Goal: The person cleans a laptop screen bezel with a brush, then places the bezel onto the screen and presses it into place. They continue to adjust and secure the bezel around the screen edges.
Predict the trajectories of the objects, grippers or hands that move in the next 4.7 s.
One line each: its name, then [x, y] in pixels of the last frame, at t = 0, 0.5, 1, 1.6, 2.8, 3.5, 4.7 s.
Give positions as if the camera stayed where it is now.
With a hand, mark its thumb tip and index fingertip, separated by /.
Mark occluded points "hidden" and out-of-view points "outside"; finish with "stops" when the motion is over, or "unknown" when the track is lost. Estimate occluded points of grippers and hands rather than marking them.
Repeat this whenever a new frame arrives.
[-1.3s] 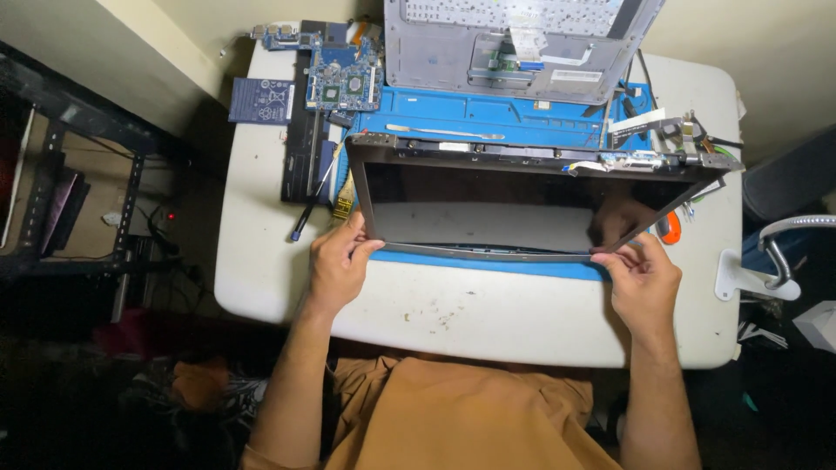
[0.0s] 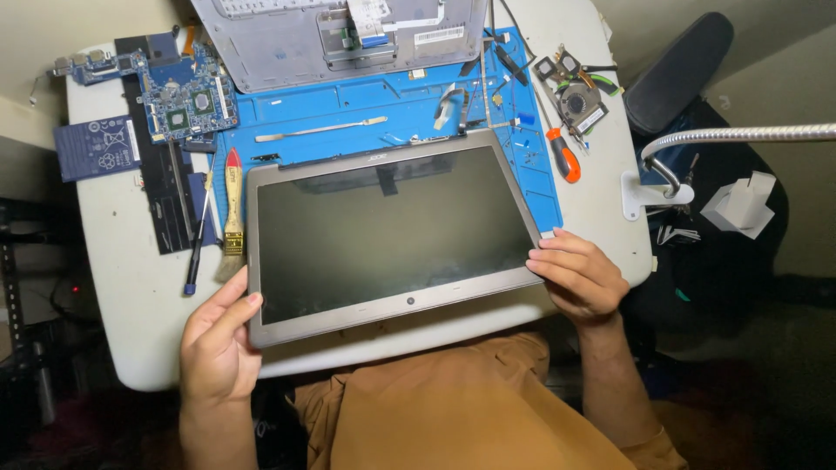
laptop screen with gray bezel: [389, 238] [394, 235] [398, 238] [401, 235] [405, 242] [407, 232] [397, 232]
left hand: [254, 300]/[248, 268] [233, 293]/[222, 260] [505, 261]/[512, 263] [519, 258]/[520, 256] [555, 252]/[565, 257] [531, 244]/[528, 245] [414, 276]/[426, 273]
right hand: [535, 263]/[529, 260] [551, 250]/[538, 255] [538, 246]/[537, 250] [541, 254]/[531, 259] [554, 267]/[557, 248] [563, 245]/[561, 238] [467, 267]/[463, 264]

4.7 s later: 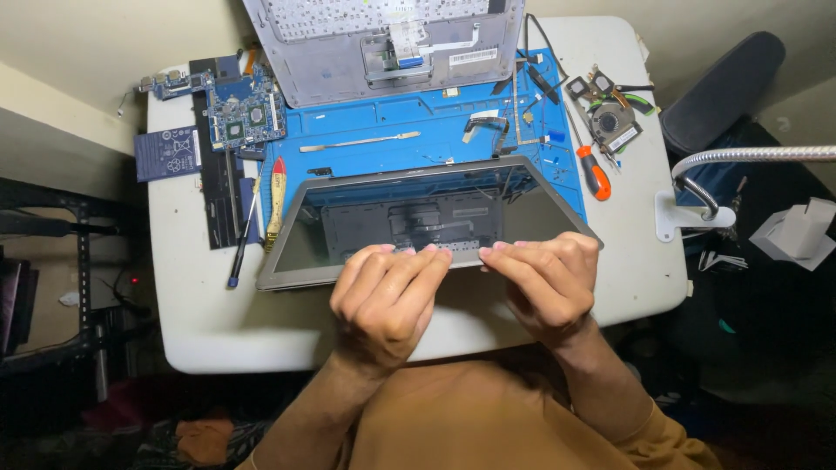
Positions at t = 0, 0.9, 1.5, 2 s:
laptop screen with gray bezel: [422, 219] [410, 227] [405, 229] [413, 247]
left hand: [435, 261]/[446, 259] [293, 273]/[289, 269] [306, 275]/[286, 265] [264, 309]/[263, 257]
right hand: [486, 256]/[483, 255] [404, 262]/[391, 263] [354, 266]/[343, 271] [361, 305]/[345, 305]

